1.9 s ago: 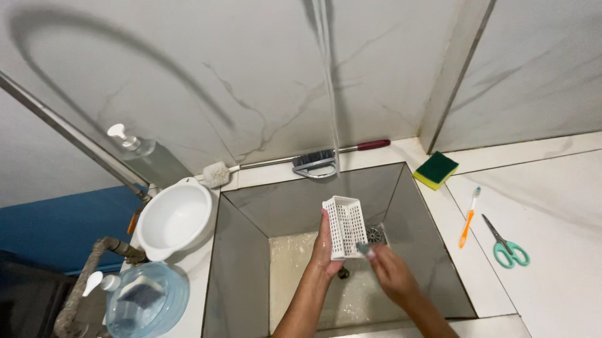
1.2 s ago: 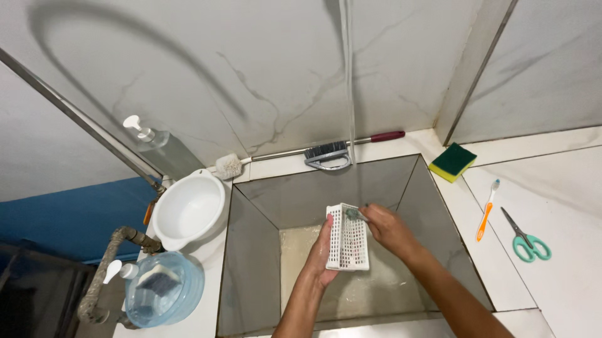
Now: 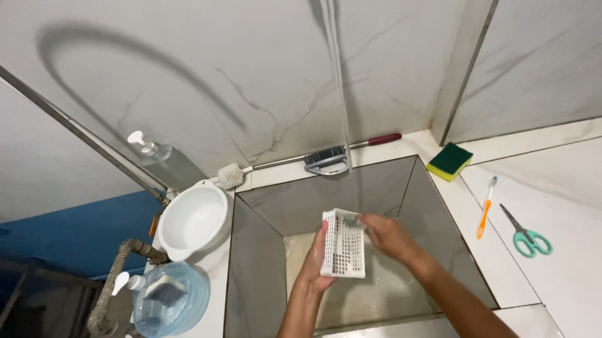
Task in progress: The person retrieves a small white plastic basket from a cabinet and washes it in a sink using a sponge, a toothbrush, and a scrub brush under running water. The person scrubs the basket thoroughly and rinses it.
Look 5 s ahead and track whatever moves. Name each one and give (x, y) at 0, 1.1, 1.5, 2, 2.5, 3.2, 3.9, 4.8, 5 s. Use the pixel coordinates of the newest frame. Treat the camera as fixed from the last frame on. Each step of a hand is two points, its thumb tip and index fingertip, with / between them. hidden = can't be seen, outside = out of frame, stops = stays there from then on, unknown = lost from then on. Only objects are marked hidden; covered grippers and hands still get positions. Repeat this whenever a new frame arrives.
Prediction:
small white plastic basket: (343, 244) (329, 229) (329, 228) (327, 222) (326, 225) (331, 226) (342, 229) stops
dark green scouring pad: (351, 222) (352, 234) (350, 243) (352, 230) (352, 231) (357, 233) (376, 231) (355, 239) (356, 230)
left hand: (324, 221)/(346, 222) (308, 222)/(313, 204) (303, 225)/(306, 205) (301, 222)/(307, 201) (299, 222)/(319, 206) (305, 217)/(330, 205) (308, 217)/(341, 214) (314, 232)/(330, 214) (311, 233)/(326, 212)
right hand: (366, 232)/(357, 223) (360, 250)/(352, 245) (364, 249)/(355, 241) (360, 246)/(355, 238) (360, 248)/(355, 235) (368, 248)/(362, 235) (379, 233)/(370, 224) (360, 246)/(354, 245) (362, 238)/(355, 240)

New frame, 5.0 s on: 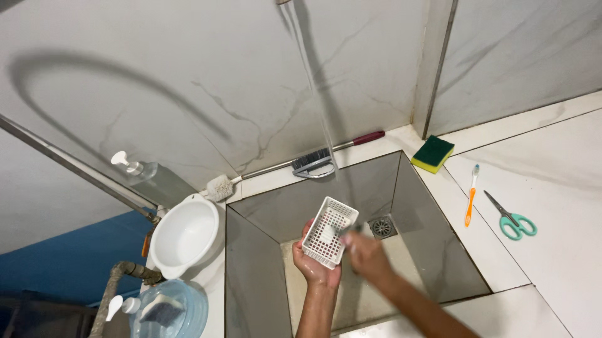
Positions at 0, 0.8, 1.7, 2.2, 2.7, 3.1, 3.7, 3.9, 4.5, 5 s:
small white plastic basket: (329, 232) hidden hidden (351, 214) (317, 231) (334, 235) (352, 238) (332, 230) (357, 239) (371, 250)
dark green scouring pad: (346, 232) (374, 261) (407, 255) (370, 216) (344, 239) (355, 242) (361, 220) (354, 238) (365, 224) (364, 220)
left hand: (302, 239)/(315, 217) (308, 245)/(309, 239) (337, 257)/(334, 256) (368, 250)/(365, 241) (317, 234)/(300, 211) (327, 237)/(310, 211) (339, 239)/(324, 210) (326, 233)/(310, 207) (343, 244)/(329, 212) (368, 247)/(348, 216)
right hand: (352, 240)/(346, 242) (373, 254)/(374, 256) (410, 234)/(402, 236) (366, 209)/(370, 202) (345, 231)/(344, 233) (353, 230)/(354, 230) (363, 210)/(366, 223) (357, 224)/(361, 215) (366, 228)/(368, 224) (369, 210)/(355, 194)

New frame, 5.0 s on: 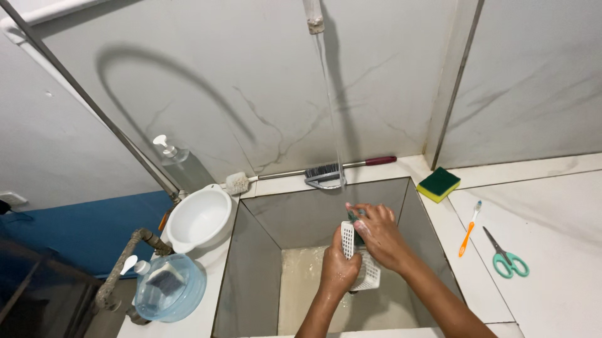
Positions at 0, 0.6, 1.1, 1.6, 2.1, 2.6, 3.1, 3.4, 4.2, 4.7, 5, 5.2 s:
small white plastic basket: (358, 257) (345, 246) (352, 233) (346, 219) (339, 218) (338, 224) (349, 230) (355, 231) (357, 220) (361, 218) (352, 214) (357, 213)
dark green scouring pad: (357, 228) (346, 234) (362, 224) (369, 242) (354, 255) (363, 243) (365, 248) (370, 252) (373, 254) (374, 252) (363, 249) (368, 241)
left hand: (357, 254)/(344, 224) (356, 250)/(342, 224) (338, 222)/(342, 209) (332, 211)/(329, 195) (322, 216)/(316, 203) (318, 222)/(318, 211) (332, 220)/(353, 217) (341, 216)/(359, 215) (349, 215)/(337, 206) (358, 216)/(346, 205) (348, 210)/(338, 200) (354, 212)/(343, 201)
right hand: (362, 219)/(353, 205) (358, 215)/(349, 211) (369, 214)/(361, 220) (375, 228)/(372, 258) (367, 237)/(363, 259) (368, 238)/(366, 262) (371, 247)/(367, 237) (376, 242)/(370, 246) (381, 240)/(370, 241) (381, 232)/(372, 240) (376, 228)/(370, 232) (374, 228)/(369, 231)

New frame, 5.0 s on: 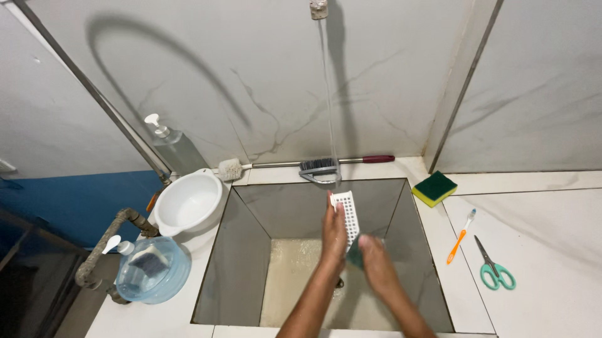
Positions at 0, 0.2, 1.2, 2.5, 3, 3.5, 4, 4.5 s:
small white plastic basket: (346, 216) (352, 215) (357, 228) (359, 233) (350, 241) (340, 223) (342, 232) (338, 228)
dark green scouring pad: (355, 253) (361, 245) (365, 235) (380, 246) (363, 238) (349, 239) (359, 260) (352, 247)
left hand: (343, 211)/(334, 200) (349, 214)/(338, 201) (360, 234)/(350, 211) (371, 251)/(369, 224) (342, 224)/(333, 206) (336, 213)/(324, 198) (326, 218)/(344, 216) (321, 223)/(339, 218)
right hand: (370, 232)/(363, 235) (368, 232)/(362, 234) (373, 223)/(362, 225) (381, 219)/(368, 223) (370, 226)/(356, 231) (355, 233)/(353, 242) (359, 257)/(355, 248) (360, 248)/(358, 243)

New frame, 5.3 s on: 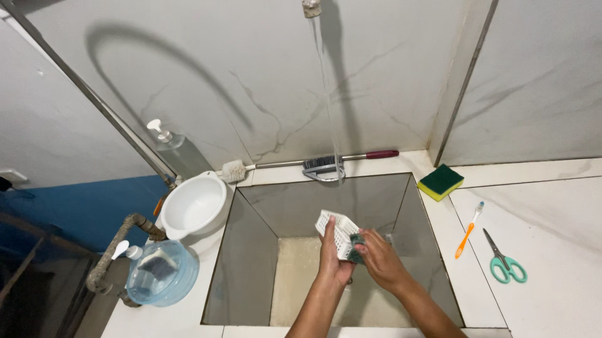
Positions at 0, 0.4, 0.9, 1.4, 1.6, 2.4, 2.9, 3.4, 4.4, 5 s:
small white plastic basket: (339, 232) (346, 235) (344, 230) (342, 231) (338, 229) (348, 230) (349, 235) (356, 229) (353, 244) (338, 239)
dark green scouring pad: (356, 248) (360, 258) (358, 252) (389, 236) (359, 242) (347, 249) (368, 226) (377, 213) (370, 219) (365, 249)
left hand: (333, 218)/(341, 219) (340, 218)/(352, 221) (339, 219)/(350, 219) (324, 220)/(336, 212) (327, 223)/(333, 212) (342, 241)/(335, 228) (344, 242)/(344, 226) (347, 239)/(348, 215) (345, 237)/(340, 216) (337, 229)/(343, 229)
right hand: (357, 244)/(356, 234) (356, 253)/(348, 248) (364, 250)/(360, 242) (397, 230)/(398, 228) (365, 238)/(369, 233) (360, 243)/(357, 236) (372, 227)/(373, 223) (385, 217)/(387, 214) (377, 211)/(377, 209) (361, 237)/(365, 234)

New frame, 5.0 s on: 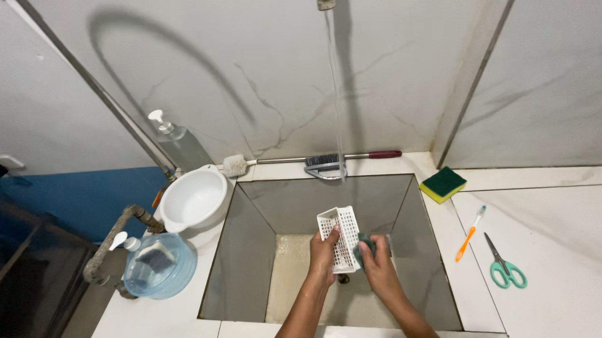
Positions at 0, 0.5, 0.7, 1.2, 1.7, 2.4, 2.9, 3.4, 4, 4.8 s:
small white plastic basket: (340, 239) (337, 235) (359, 256) (350, 264) (350, 259) (344, 232) (349, 238) (363, 252) (365, 241) (367, 256)
dark green scouring pad: (367, 250) (361, 249) (371, 202) (372, 250) (372, 240) (373, 246) (374, 249) (379, 228) (405, 218) (363, 228)
left hand: (339, 230)/(345, 230) (337, 228)/(342, 226) (357, 239)/(357, 228) (353, 242)/(353, 236) (352, 237)/(351, 233) (347, 233)/(331, 218) (348, 228)/(351, 227) (358, 236)/(358, 232) (362, 231)/(349, 211) (363, 245)/(364, 235)
right hand: (364, 238)/(367, 235) (363, 243)/(364, 243) (376, 199)/(376, 202) (369, 240)/(367, 245) (371, 238)/(377, 234) (372, 249)/(370, 244) (376, 235)/(372, 238) (380, 227)/(373, 233) (421, 205)/(403, 195) (371, 217)/(364, 210)

